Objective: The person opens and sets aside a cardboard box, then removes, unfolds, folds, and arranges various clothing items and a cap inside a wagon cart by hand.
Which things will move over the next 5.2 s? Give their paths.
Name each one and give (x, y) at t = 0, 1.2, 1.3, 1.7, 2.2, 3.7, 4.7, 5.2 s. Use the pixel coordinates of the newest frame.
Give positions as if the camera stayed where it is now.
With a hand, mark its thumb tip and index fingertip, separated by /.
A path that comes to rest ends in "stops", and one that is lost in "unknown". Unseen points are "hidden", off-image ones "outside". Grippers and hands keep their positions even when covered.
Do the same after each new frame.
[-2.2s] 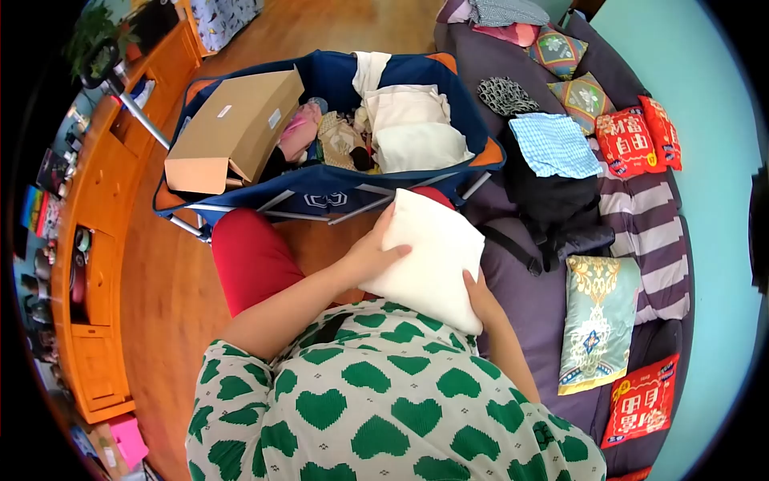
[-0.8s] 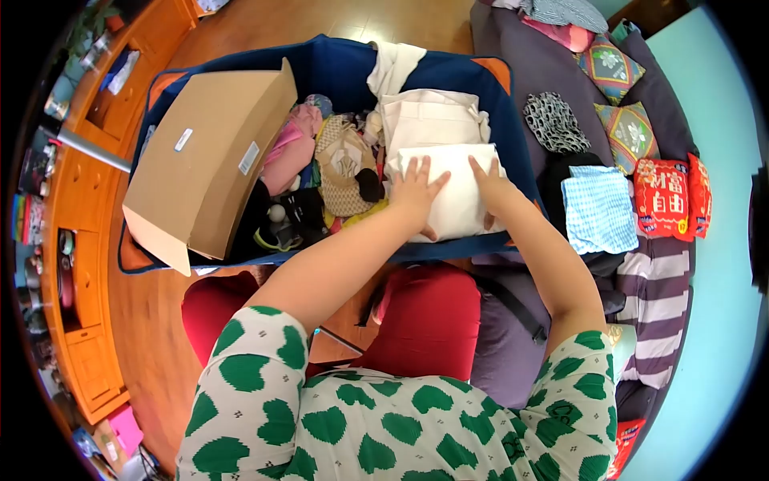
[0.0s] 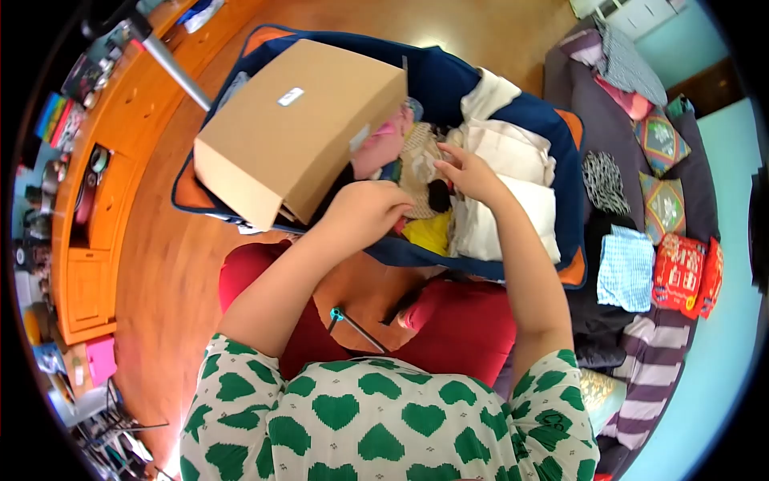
brown cardboard box: (300, 130) (472, 198) (515, 250) (528, 348) (544, 372) (533, 360) (501, 377) (503, 383)
left hand: (405, 211)/(410, 204) (338, 237)/(321, 162) (436, 346)/(443, 274) (456, 409)/(494, 413) (513, 412)/(532, 363) (595, 326)/(596, 306) (437, 395)/(477, 363) (417, 399)/(467, 411)
right hand: (436, 165)/(439, 152) (568, 257)/(533, 219) (586, 316)/(559, 275) (550, 399)/(545, 372) (553, 415)/(575, 402) (614, 387)/(618, 382) (531, 428)/(561, 408) (502, 441)/(538, 443)

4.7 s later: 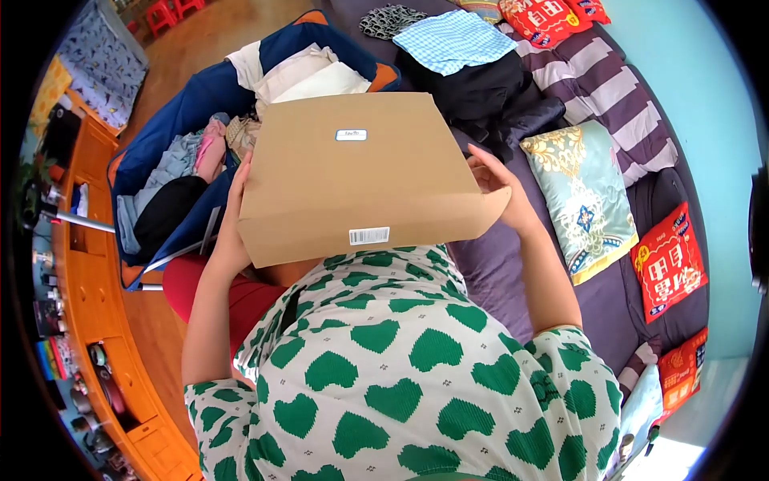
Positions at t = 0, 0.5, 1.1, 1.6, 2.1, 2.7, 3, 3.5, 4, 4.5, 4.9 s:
brown cardboard box: (363, 174) (357, 175) (351, 163) (363, 143) (344, 186) (338, 180) (334, 175) (338, 168) (335, 154) (304, 166) (275, 253)
left hand: (283, 219)/(253, 159) (282, 240)/(253, 184) (268, 211)/(266, 189) (267, 228)/(229, 121) (183, 257)/(190, 129) (188, 119)/(220, 100) (182, 97)/(188, 126) (164, 98)/(191, 112) (161, 248)/(156, 101) (228, 214)/(160, 128) (256, 280)/(153, 161)
right hand: (469, 193)/(469, 146) (463, 233)/(463, 184) (441, 221)/(446, 198) (500, 175)/(510, 77) (507, 180)/(499, 98) (500, 185)/(496, 78) (490, 180)/(490, 75) (494, 177)/(486, 96) (486, 152)/(484, 99) (497, 128)/(499, 14) (158, 220)/(143, 228)

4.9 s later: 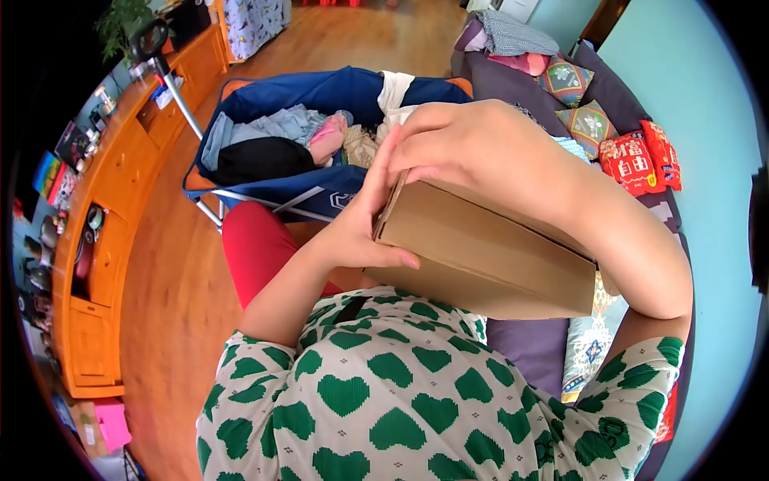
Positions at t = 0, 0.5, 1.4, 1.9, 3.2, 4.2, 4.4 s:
brown cardboard box: (487, 253) (468, 278) (487, 245) (488, 238) (477, 255) (457, 218) (459, 220)
left hand: (422, 265)/(388, 125) (422, 229)/(376, 125) (503, 238)/(523, 149) (539, 207)/(562, 194) (572, 233)/(579, 236) (315, 156)/(358, 105) (340, 202)/(347, 125)
right hand: (423, 177)/(399, 170) (393, 234)/(338, 206) (582, 258)/(587, 235) (541, 284)/(601, 225) (527, 282)/(586, 218) (549, 274)/(606, 197) (552, 280)/(598, 197)

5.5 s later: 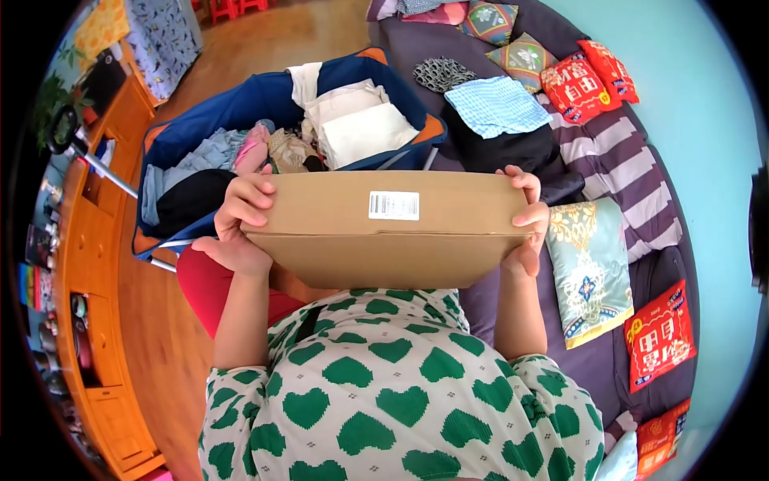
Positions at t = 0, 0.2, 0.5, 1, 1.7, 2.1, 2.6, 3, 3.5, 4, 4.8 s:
brown cardboard box: (384, 226) (403, 226) (454, 228) (616, 206) (476, 136) stops
blue wagon cart: (286, 142) (286, 142) (286, 142) (286, 142) (244, 151) (240, 163) (237, 162) (244, 155) stops
black socks: hidden hidden hidden hidden (256, 183) (256, 183) (260, 185) (239, 133) (250, 134) (271, 128) (287, 203)
left hand: (188, 248)/(262, 226) (205, 217)/(257, 231) (199, 210)/(262, 214) (333, 126)/(341, 132) (270, 187)/(268, 180) (268, 186)/(262, 194) (265, 179)/(267, 188) (235, 154)/(239, 171) (249, 133)/(253, 129) (248, 157)/(251, 155) (269, 176)/(286, 178)
right hand: (533, 261)/(513, 221) (520, 265)/(515, 233) (513, 280)/(525, 254) (544, 227)/(559, 201) (291, 169)/(289, 166) (291, 184)/(300, 194) (274, 205)/(286, 197) (267, 135)/(260, 138) (268, 132)/(271, 123) (304, 126)/(289, 121) (314, 201)/(306, 199)

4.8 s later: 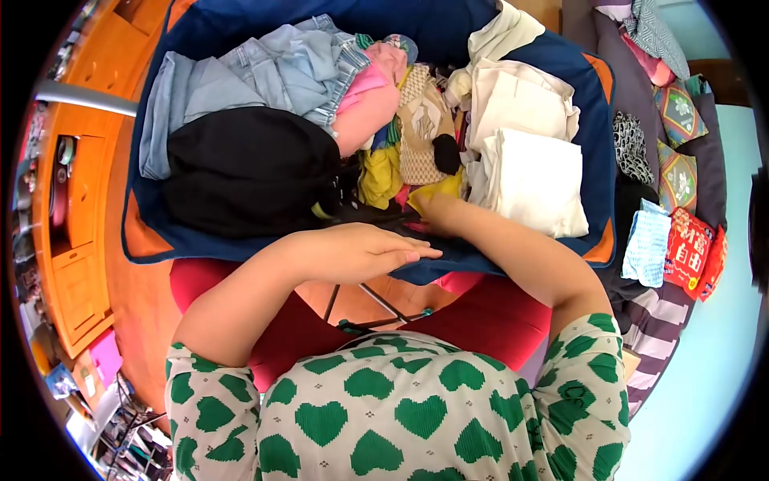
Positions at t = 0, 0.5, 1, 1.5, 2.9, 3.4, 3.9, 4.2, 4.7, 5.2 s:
beige patterned baseball cap: (424, 130) (419, 120) (494, 119) (385, 125) (660, 113) (433, 147) (451, 180) stops
large black garment: (252, 171) (252, 171) (252, 171) (252, 171) (252, 171) (252, 171) (247, 170) (243, 168) (336, 127) (357, 154)
left hand: (415, 259)/(434, 254) (415, 251)/(426, 253) (396, 152)/(394, 148) (284, 90)/(376, 72) (268, 80)/(286, 75) (136, 95)/(147, 84) (133, 101)/(142, 90) (152, 66)/(177, 50) (287, 143)/(283, 117) outside
right hand: (424, 224)/(412, 203) (401, 164)/(419, 156) (544, 159)/(515, 144) (480, 190)/(453, 163) (656, 157)/(657, 135) (478, 170)/(485, 147) (298, 167)/(293, 128) (371, 81)/(357, 51) (612, 45)/(600, 22) (416, 316)/(482, 97)

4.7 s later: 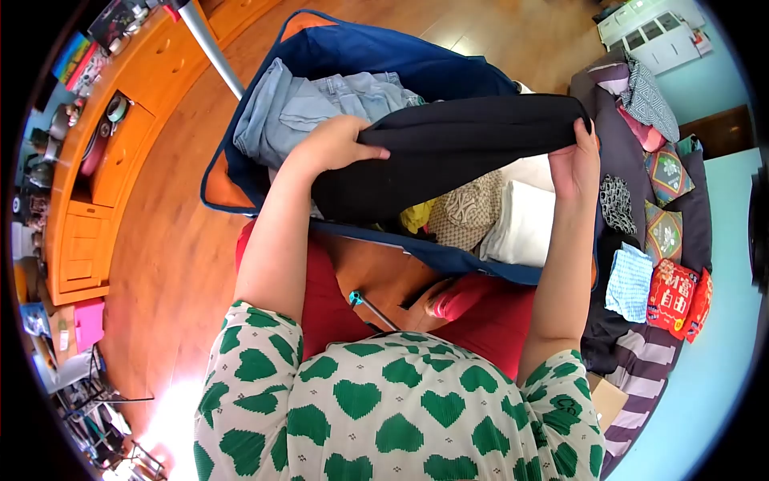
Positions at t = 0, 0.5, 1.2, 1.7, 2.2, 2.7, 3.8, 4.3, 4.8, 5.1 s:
large black garment: (433, 147) (465, 158) (532, 258) (523, 233) (412, 92) (558, 167) (550, 239) (511, 180) (518, 164) (504, 242)
left hand: (385, 154)/(379, 139) (437, 75)/(465, 85) (495, 221)/(475, 133) (522, 143)/(516, 111) unknown
right hand: (578, 118)/(573, 104) (470, 242)/(505, 143) (561, 195)/(562, 159) (510, 214)/(514, 148) (419, 179)/(418, 141) (663, 131)/(633, 106) (651, 174)/(624, 169) (635, 163)/(628, 156) (626, 166)/(614, 156) (585, 241)/(576, 206)

